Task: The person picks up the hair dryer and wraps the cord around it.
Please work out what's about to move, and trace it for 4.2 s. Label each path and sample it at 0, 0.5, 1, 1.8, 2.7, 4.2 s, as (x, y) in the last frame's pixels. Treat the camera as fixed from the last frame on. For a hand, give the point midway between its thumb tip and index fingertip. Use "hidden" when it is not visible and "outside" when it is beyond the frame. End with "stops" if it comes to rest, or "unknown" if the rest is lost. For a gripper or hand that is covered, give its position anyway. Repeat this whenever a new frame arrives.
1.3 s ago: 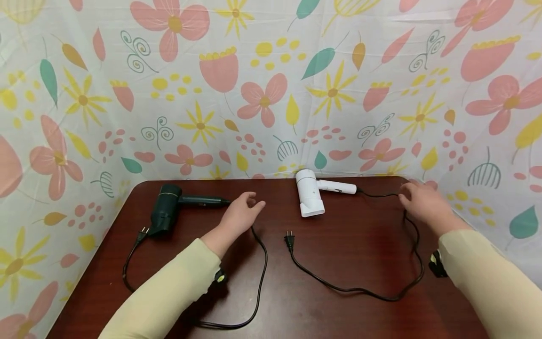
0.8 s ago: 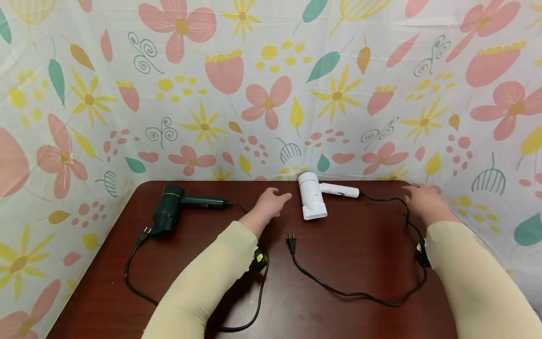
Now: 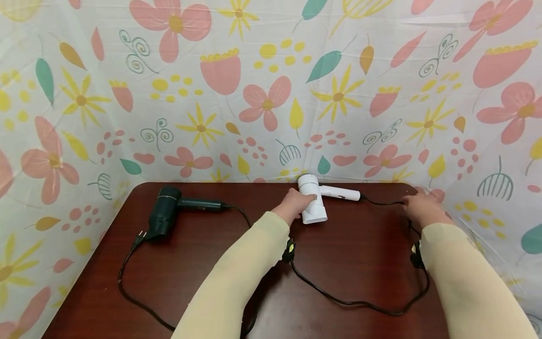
white hair dryer with black cord: (313, 196) (313, 196) (311, 197) (290, 195) (231, 219) (239, 235)
left hand: (312, 191) (317, 190) (321, 193) (299, 192) (238, 209) (246, 223)

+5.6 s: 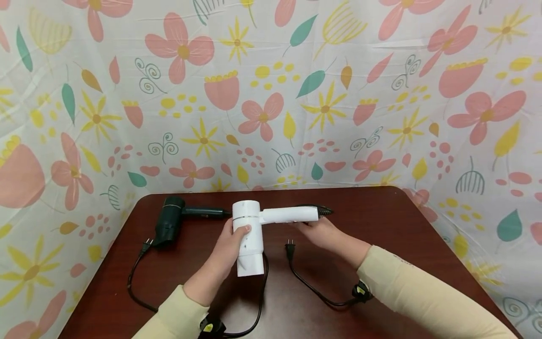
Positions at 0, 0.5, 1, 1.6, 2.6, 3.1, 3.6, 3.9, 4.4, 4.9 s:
white hair dryer with black cord: (249, 231) (244, 227) (243, 233) (242, 239) (244, 246) (244, 236) (239, 231) (239, 235) (240, 237) (242, 242)
left hand: (255, 221) (249, 217) (249, 221) (249, 226) (251, 232) (249, 226) (243, 222) (244, 224) (246, 226) (250, 231)

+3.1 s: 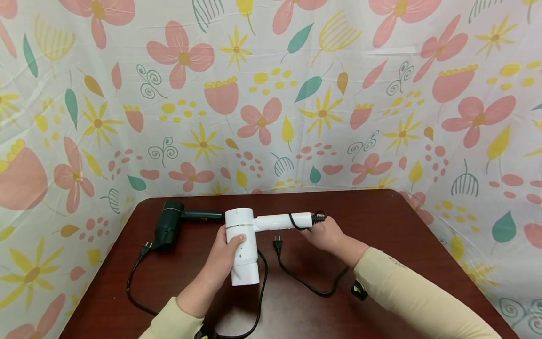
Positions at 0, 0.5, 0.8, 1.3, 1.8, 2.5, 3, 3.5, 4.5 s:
white hair dryer with black cord: (243, 238) (238, 233) (239, 237) (239, 239) (241, 244) (244, 252) (245, 252) (248, 245) (246, 236)
left hand: (248, 228) (242, 224) (243, 226) (245, 228) (249, 233) (253, 239) (252, 240) (255, 234) (250, 225)
right hand: (304, 226) (294, 241) (296, 241) (296, 239) (298, 233) (310, 209) (305, 209) (300, 220) (293, 237)

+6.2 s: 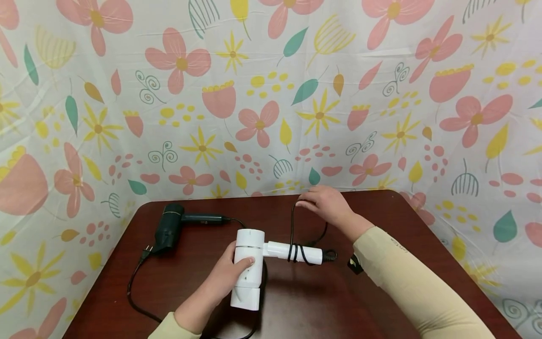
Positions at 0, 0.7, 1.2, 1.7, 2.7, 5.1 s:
white hair dryer with black cord: (250, 262) (252, 254) (246, 231) (237, 228) (243, 244) (247, 242)
left hand: (259, 248) (257, 242) (249, 221) (242, 217) (251, 234) (253, 232)
right hand: (307, 206) (298, 216) (285, 231) (282, 236) (289, 224) unknown

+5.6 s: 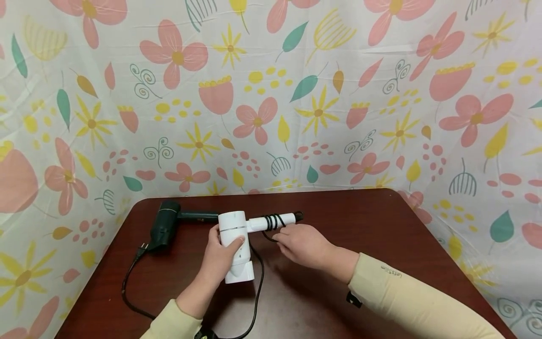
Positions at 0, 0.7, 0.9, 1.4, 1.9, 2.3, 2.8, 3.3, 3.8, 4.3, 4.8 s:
white hair dryer with black cord: (236, 240) (244, 251) (244, 254) (246, 263) (249, 267) (250, 266) (251, 258) (243, 251) (236, 249) (244, 249) (246, 253)
left hand: (242, 230) (252, 241) (254, 244) (257, 250) (260, 254) (261, 253) (259, 244) (250, 239) (243, 237) (249, 238) (254, 241)
right hand: (285, 242) (290, 240) (292, 237) (296, 226) (292, 225) (290, 228) (288, 249) (291, 252) (294, 250) (282, 257) (284, 260)

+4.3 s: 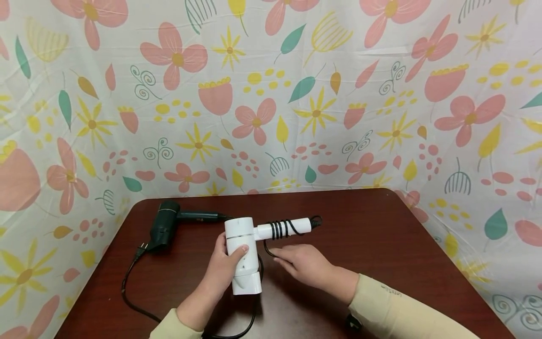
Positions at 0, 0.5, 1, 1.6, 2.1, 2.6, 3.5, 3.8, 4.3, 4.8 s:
white hair dryer with black cord: (243, 248) (246, 252) (241, 248) (243, 250) (244, 252) (239, 248) (240, 247) (244, 246) (261, 235) (284, 226)
left hand: (248, 237) (253, 240) (246, 238) (249, 239) (250, 240) (244, 237) (245, 237) (250, 235) (267, 224) (291, 217)
right hand: (281, 256) (283, 258) (283, 257) (283, 253) (291, 247) (301, 243) (305, 237) (309, 233) (329, 222) (347, 216)

